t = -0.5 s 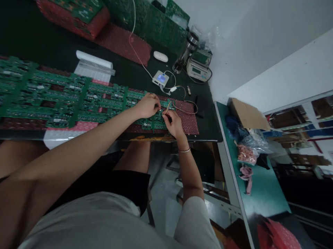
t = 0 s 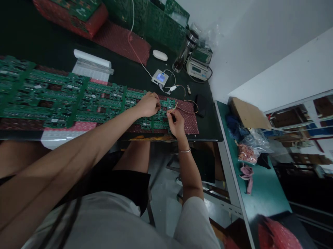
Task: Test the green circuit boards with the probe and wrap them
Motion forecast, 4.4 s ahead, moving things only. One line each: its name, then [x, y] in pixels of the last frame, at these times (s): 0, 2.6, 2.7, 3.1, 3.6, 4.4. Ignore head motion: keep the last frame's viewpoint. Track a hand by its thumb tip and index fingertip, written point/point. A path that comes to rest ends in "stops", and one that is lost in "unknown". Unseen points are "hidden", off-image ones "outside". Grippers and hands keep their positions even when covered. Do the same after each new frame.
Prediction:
right hand: [168, 113]/[166, 113] outside outside unknown

